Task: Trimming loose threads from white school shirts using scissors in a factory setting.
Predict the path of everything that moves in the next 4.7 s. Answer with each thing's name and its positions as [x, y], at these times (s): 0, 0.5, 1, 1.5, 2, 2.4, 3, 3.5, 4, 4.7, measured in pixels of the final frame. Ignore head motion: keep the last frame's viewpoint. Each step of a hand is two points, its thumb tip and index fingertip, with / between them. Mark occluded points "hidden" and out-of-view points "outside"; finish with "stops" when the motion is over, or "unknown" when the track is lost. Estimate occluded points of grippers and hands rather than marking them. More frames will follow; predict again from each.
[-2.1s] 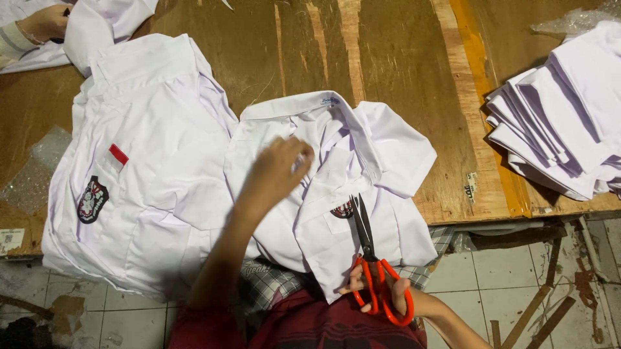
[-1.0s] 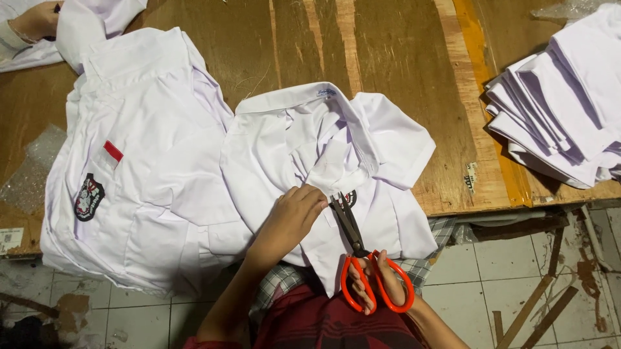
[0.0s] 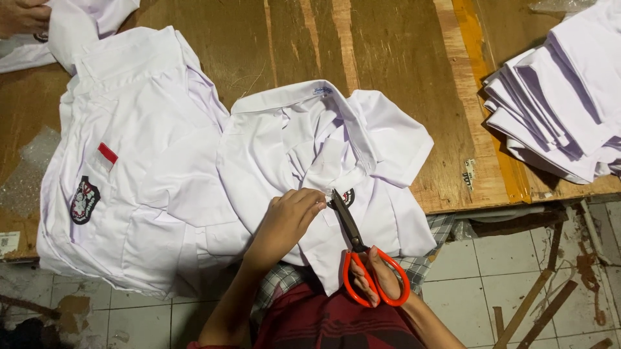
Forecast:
red-handled scissors: [361, 249] [373, 247] [375, 226] [370, 213] [372, 211] [380, 211] [396, 220] [400, 207] [378, 200] [437, 135]
left hand: [323, 206]/[323, 204] [311, 199]/[312, 203] [308, 198]/[311, 199] [308, 196]/[311, 198] [308, 195]/[313, 197] [295, 156]/[294, 156] [223, 62]/[225, 34] [339, 181]/[321, 168] [344, 119]/[335, 136] [341, 228]/[332, 212]
right hand: [373, 246]/[361, 278] [381, 282]/[370, 257] [381, 271]/[397, 222] [380, 239]/[394, 207] [386, 233]/[396, 206] [394, 234]/[409, 208] [399, 234]/[396, 219] [384, 221]/[394, 225] [336, 224]/[352, 205] [376, 155]/[407, 150]

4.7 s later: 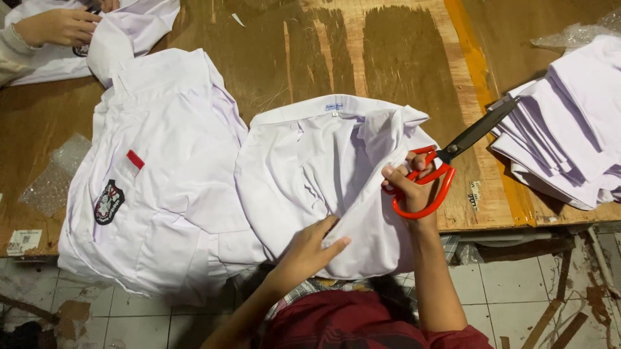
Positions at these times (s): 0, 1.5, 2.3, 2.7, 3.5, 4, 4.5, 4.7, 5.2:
red-handled scissors: [444, 156] [419, 144] [374, 265] [373, 241] [377, 232] [376, 232] [394, 215] [379, 214] [371, 213]
left hand: [350, 241]/[341, 225] [311, 189]/[316, 185] [334, 191]/[332, 193] [331, 191]/[337, 189] [337, 187]/[341, 186] [339, 190]/[343, 191] [312, 180]/[318, 180] stops
right hand: [385, 173]/[415, 170] [405, 150]/[404, 156] [387, 297]/[357, 281] [393, 236]/[361, 271] [389, 224]/[381, 270] [383, 225]/[380, 263] [381, 256]/[402, 218] [379, 259]/[399, 217] [375, 250]/[395, 216]

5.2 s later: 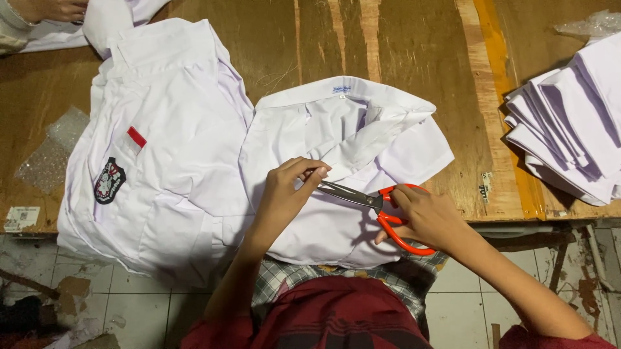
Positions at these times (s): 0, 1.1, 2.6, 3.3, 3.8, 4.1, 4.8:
red-handled scissors: [377, 203] [380, 199] [382, 212] [369, 239] [347, 256] [351, 256] [355, 250]
left hand: [324, 170]/[327, 169] [330, 173]/[333, 173] [269, 89]/[268, 90] [304, 195]/[303, 197] [313, 202]/[310, 206] [314, 206]/[313, 206] [319, 211]/[322, 204]
right hand: [380, 240]/[402, 206] [392, 221]/[410, 203] [371, 231]/[388, 227] [394, 246]/[356, 259] [384, 265]/[340, 283] [384, 265]/[345, 282] [382, 249]/[355, 280]

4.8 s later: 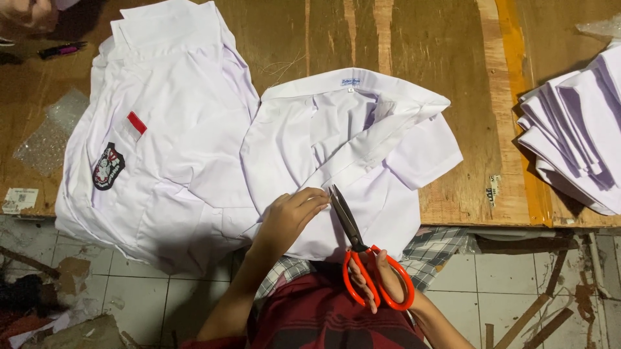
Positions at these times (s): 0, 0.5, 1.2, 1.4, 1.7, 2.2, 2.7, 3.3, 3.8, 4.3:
red-handled scissors: [359, 248] [367, 233] [363, 226] [364, 227] [364, 229] [384, 179] [364, 120] [374, 87] [391, 132] [370, 121]
left hand: [324, 207]/[327, 200] [332, 202]/[337, 190] [332, 199]/[340, 195] [333, 201]/[339, 198] [332, 201]/[338, 198] [337, 185]/[337, 183] [348, 153]/[348, 153] [333, 111]/[333, 107] [324, 135]/[320, 124] [311, 199]/[318, 180]
right hand: [387, 250]/[357, 279] [380, 229]/[367, 265] [394, 223]/[354, 253] [398, 225]/[352, 253] [392, 224]/[358, 258] [381, 195]/[378, 200] [359, 137]/[367, 136] [370, 101]/[382, 100] [393, 158]/[408, 137] [359, 153]/[369, 140]

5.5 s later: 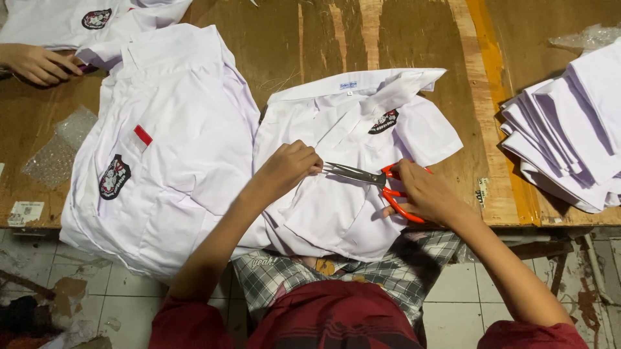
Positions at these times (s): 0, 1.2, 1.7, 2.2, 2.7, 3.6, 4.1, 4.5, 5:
red-handled scissors: [381, 180] [372, 182] [380, 167] [369, 166] [373, 182] [354, 237] [354, 232] [355, 230] [355, 227]
left hand: [321, 171]/[316, 167] [319, 163]/[316, 164] [312, 133]/[308, 133] [269, 92]/[273, 67] [312, 196]/[310, 189] [313, 188]/[309, 194] [312, 191]/[310, 191] [320, 192]/[318, 193] [322, 195]/[322, 195]
right hand: [382, 214]/[395, 175] [386, 201]/[392, 178] [384, 188]/[396, 168] [361, 185]/[382, 171] [375, 211]/[387, 179] [392, 236]/[359, 270] [375, 225]/[354, 263] [369, 222]/[350, 257] [366, 222]/[356, 259]

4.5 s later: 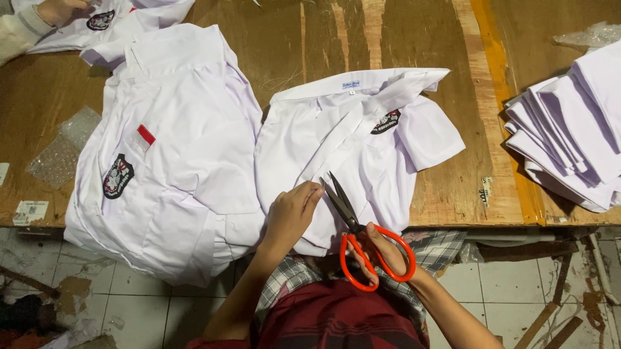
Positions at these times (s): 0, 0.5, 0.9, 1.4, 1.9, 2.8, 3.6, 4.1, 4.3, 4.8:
red-handled scissors: [356, 229] [357, 226] [356, 227] [376, 210] [451, 153] [439, 126] stops
left hand: [322, 191]/[319, 192] [323, 194]/[323, 194] [322, 195]/[322, 196] [286, 176]/[290, 191] [274, 81]/[275, 84] [300, 105]/[291, 100] [284, 74]/[284, 69] [312, 59]/[314, 49] [321, 100]/[315, 72] [291, 131]/[276, 116]
right hand: [371, 221]/[352, 256] [367, 221]/[357, 259] [367, 225]/[354, 251] [388, 210]/[371, 233] [433, 163]/[452, 168] [433, 141]/[454, 139] [435, 59]/[443, 58] [390, 67]/[375, 51] [356, 110]/[346, 89] [385, 134]/[385, 125]

